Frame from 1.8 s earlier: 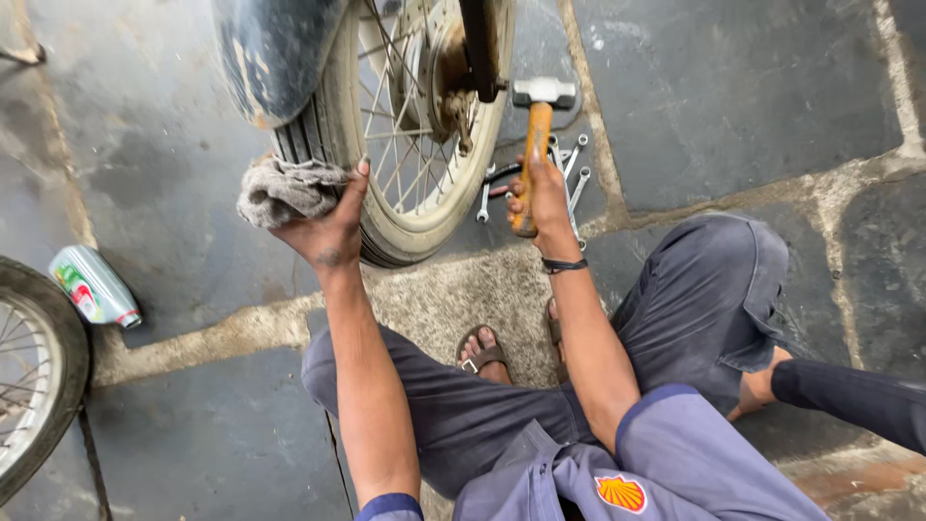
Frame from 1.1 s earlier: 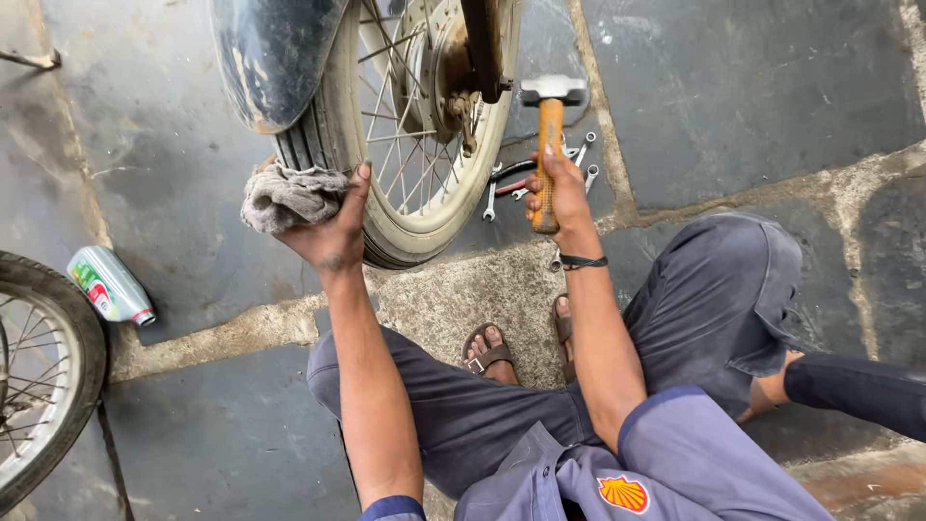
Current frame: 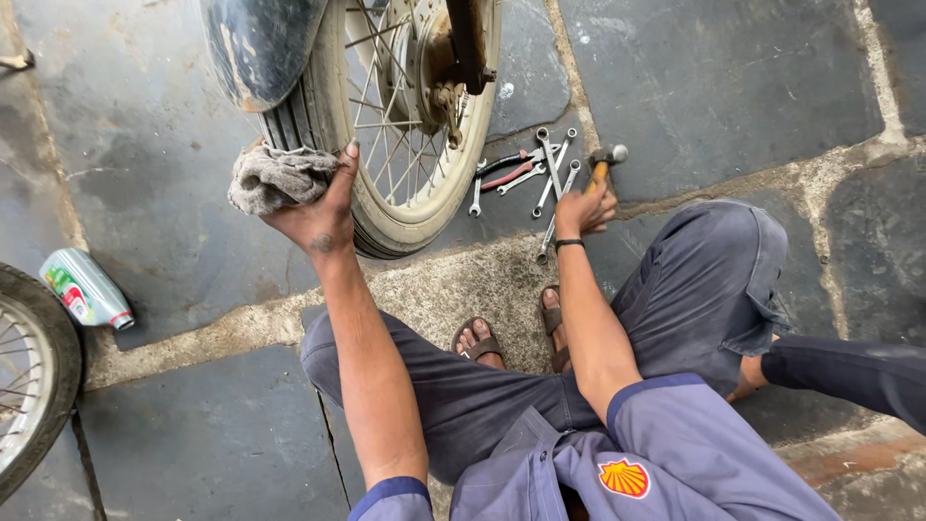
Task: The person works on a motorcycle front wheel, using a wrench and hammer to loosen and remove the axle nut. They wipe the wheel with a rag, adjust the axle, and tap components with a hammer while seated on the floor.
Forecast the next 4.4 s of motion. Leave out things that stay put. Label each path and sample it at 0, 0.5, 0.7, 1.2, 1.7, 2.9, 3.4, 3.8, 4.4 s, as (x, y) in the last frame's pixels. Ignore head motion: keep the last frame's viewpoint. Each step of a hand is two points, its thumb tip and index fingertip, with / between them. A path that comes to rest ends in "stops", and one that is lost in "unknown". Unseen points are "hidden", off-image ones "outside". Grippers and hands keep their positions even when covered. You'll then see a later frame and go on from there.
hammer with orange handle: (599, 175) (580, 210) stops
long double-ended ring wrench: (557, 211) (557, 211) (557, 211) (557, 211) (557, 211) (557, 211) (547, 212) (537, 177) (537, 74)
left hand: (350, 149)/(277, 137) (349, 148)/(277, 136) (347, 145)/(281, 135) (347, 143)/(310, 144) (353, 156)/(287, 149) (360, 166)/(270, 166) (359, 166)/(265, 172) (362, 156)/(275, 148) (359, 148)/(281, 135)
right hand: (581, 180)/(602, 162) (485, 40)/(483, 89) (473, 41)/(475, 73) (478, 57)/(486, 70) (496, 66)/(494, 68) (551, 174)/(563, 177) (579, 181)/(584, 192) (568, 136)/(560, 149) (618, 46)/(602, 40)

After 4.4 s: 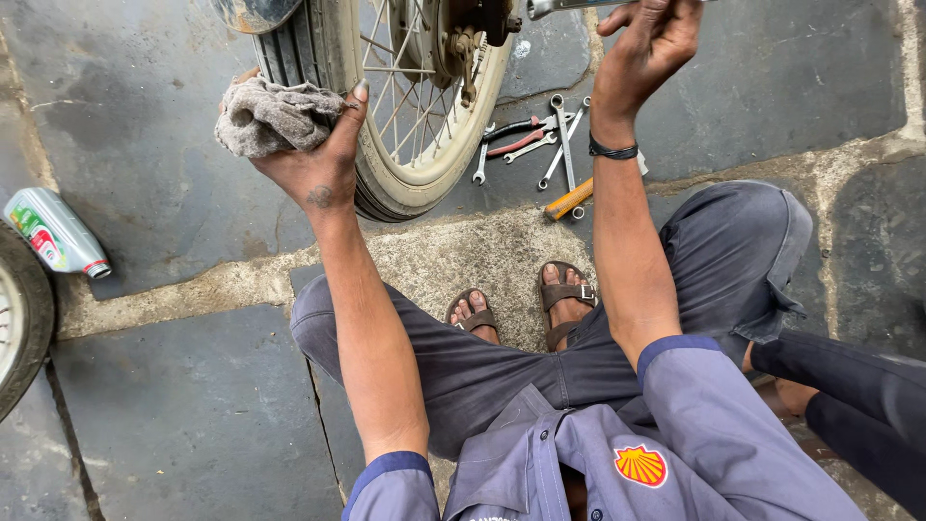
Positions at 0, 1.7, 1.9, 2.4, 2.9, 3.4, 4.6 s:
gray cloth rag: (278, 119) (279, 123) (279, 124) (261, 142) (251, 148) (254, 145) (258, 139)
long double-ended ring wrench: (600, 3) hidden (489, 58) (506, 110) outside (510, 69) outside
small metal axle nut: (514, 23) hidden hidden (501, 40) (497, 51) (504, 36) (507, 36)
left hand: (361, 94)/(273, 71) (364, 99)/(273, 82) (364, 103)/(274, 83) (342, 116)/(241, 98) (339, 125)/(244, 100) (338, 122)/(246, 100) (343, 117)/(245, 94)

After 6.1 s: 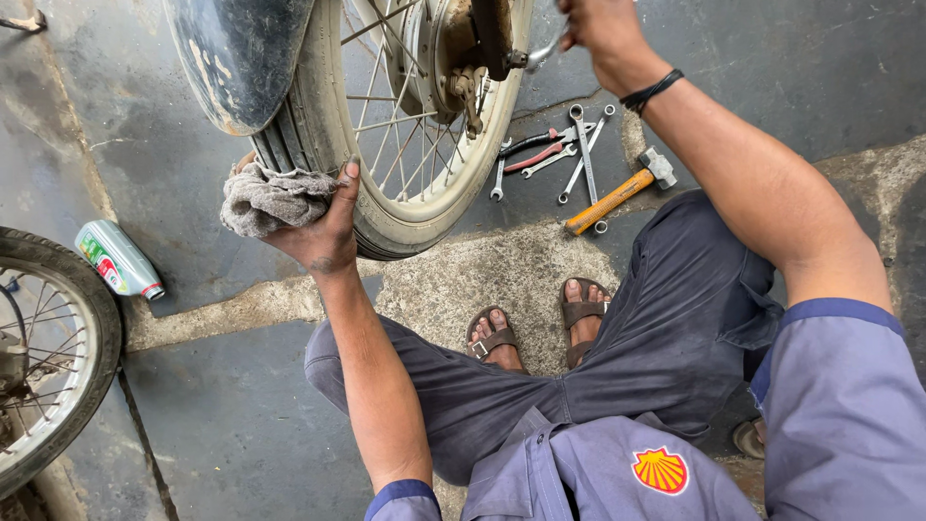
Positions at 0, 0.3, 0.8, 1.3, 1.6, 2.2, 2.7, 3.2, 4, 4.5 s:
long double-ended ring wrench: (561, 35) (613, 43) (541, 216) stops
small metal axle nut: (518, 59) (518, 59) (516, 56) (518, 54) (526, 58) (523, 58) (520, 54) (523, 50) (523, 47) (540, 56)
left hand: (355, 171)/(263, 156) (356, 168)/(262, 155) (357, 163)/(265, 152) (357, 166)/(258, 161) (361, 166)/(267, 156) (362, 169)/(269, 165) (358, 162)/(262, 153) (358, 155)/(269, 150) (358, 150)/(275, 139) (362, 156)/(277, 145)
right hand: outside/(566, 5) (601, 50)/(607, 62) (519, 59)/(533, 62) (522, 51)/(527, 66) (529, 49)/(534, 52) (528, 61)/(534, 45) (520, 61)/(526, 50) (521, 51)/(529, 51) (533, 28)/(526, 55) (545, 56)/(551, 45)

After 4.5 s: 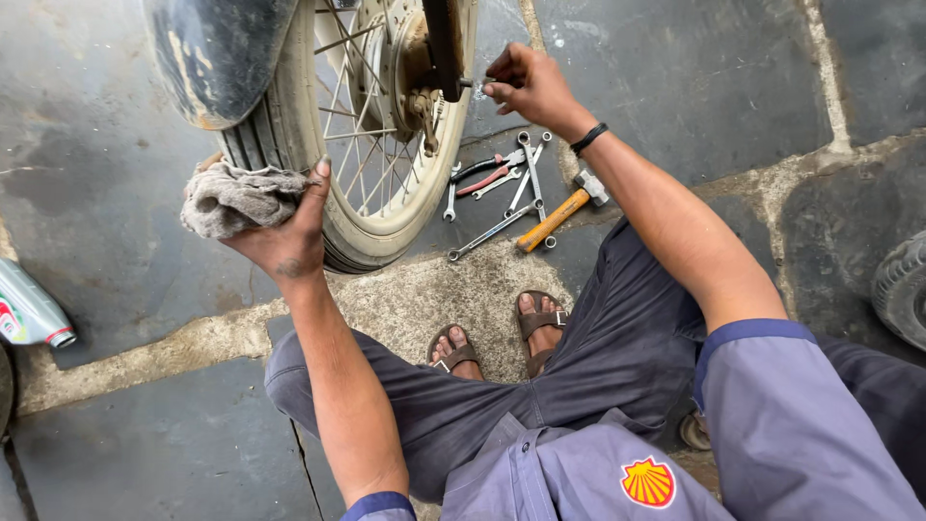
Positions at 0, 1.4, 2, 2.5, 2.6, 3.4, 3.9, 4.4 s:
hammer with orange handle: (563, 211) (518, 157) (552, 155) (606, 139) (569, 153) (500, 140) (480, 153) (593, 154)
gray cloth rag: (240, 200) (244, 181) (243, 187) (242, 197) (241, 199) stops
small metal axle nut: (485, 87) (554, 175) stops
right hand: (489, 87)/(495, 78) (524, 132)/(520, 138) (576, 135)/(555, 136) (615, 125)/(598, 127) (585, 131)/(568, 132) (501, 120)/(491, 124) (510, 120)/(504, 125) (605, 124)/(594, 128)

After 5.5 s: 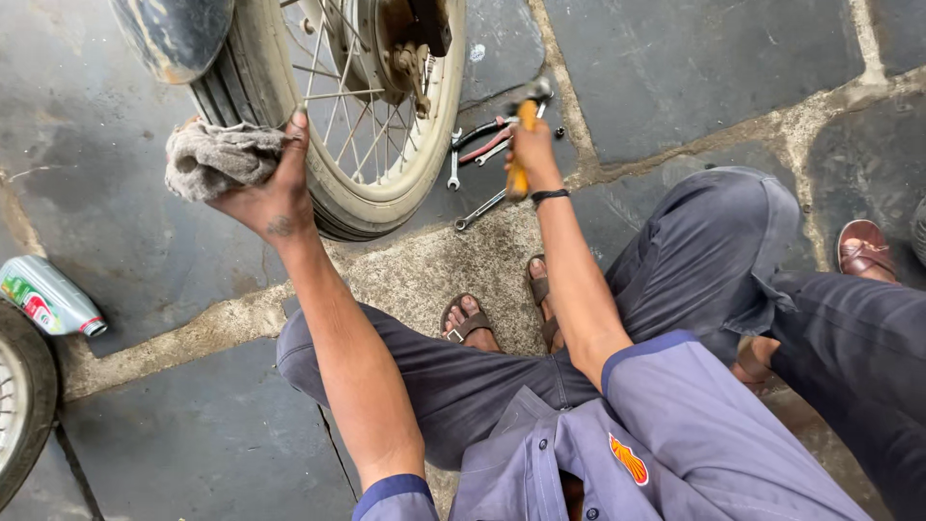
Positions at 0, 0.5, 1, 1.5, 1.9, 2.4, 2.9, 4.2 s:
hammer with orange handle: (524, 137) (603, 172) (598, 222) stops
gray cloth rag: (221, 158) (182, 147) (359, 140) (507, 169) (563, 195) (500, 187) (560, 244) (547, 220)
long double-ended ring wrench: (496, 200) (496, 200) (507, 192) (439, 195) (365, 199) (404, 54) (425, 49) (418, 37)
spoked motorcycle front wheel with fork and fender: (344, 41) (343, 54) (420, 91) (469, 4) (463, 11) outside stops
left hand: (298, 120)/(196, 133) (187, 119)/(193, 105) (399, 123)/(397, 120) (533, 181)/(530, 145) (579, 204)/(557, 153) (530, 197)/(506, 154) (571, 241)/(548, 207) (533, 225)/(531, 182)
right hand: (507, 112)/(514, 118) (593, 153)/(602, 158) (523, 183)/(536, 182) (488, 171)/(466, 159) (383, 204)/(371, 208) (456, 76)/(455, 71) (468, 65)/(480, 64) (451, 56)/(458, 58)

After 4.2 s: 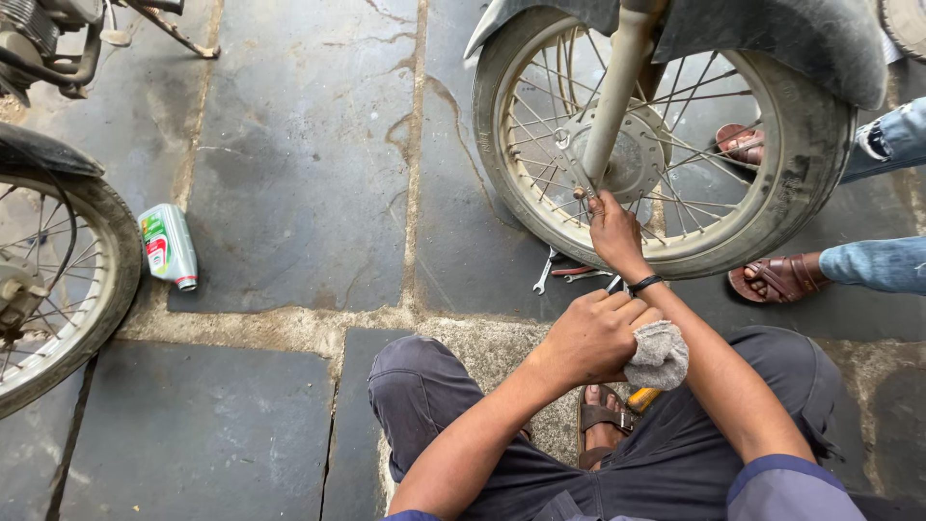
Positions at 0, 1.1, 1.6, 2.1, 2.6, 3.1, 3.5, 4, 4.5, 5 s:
gray cloth rag: (655, 355) (598, 350) (612, 357) (601, 339) (572, 292) (530, 242) (526, 234) (612, 252) (625, 239) (595, 245)
long double-ended ring wrench: (583, 179) (609, 192) (591, 198) (606, 197) (629, 189) (573, 323) (606, 318) stops
left hand: (639, 354)/(654, 318) (566, 368)/(580, 327) (576, 374)/(591, 331) (563, 355)/(579, 321) (571, 313)/(541, 297) (550, 257)/(508, 262) (553, 248)/(513, 223) (606, 278)/(559, 228) (605, 299)/(583, 243) (579, 247)/(579, 239)
right hand: (592, 199)/(595, 202) (626, 212)/(632, 220) (593, 220)/(600, 234) (614, 226)/(613, 237) (617, 221)/(616, 228) (569, 338)/(569, 333) (558, 253)/(545, 247) (628, 214)/(609, 229) (669, 221)/(639, 194) (629, 235)/(612, 222)

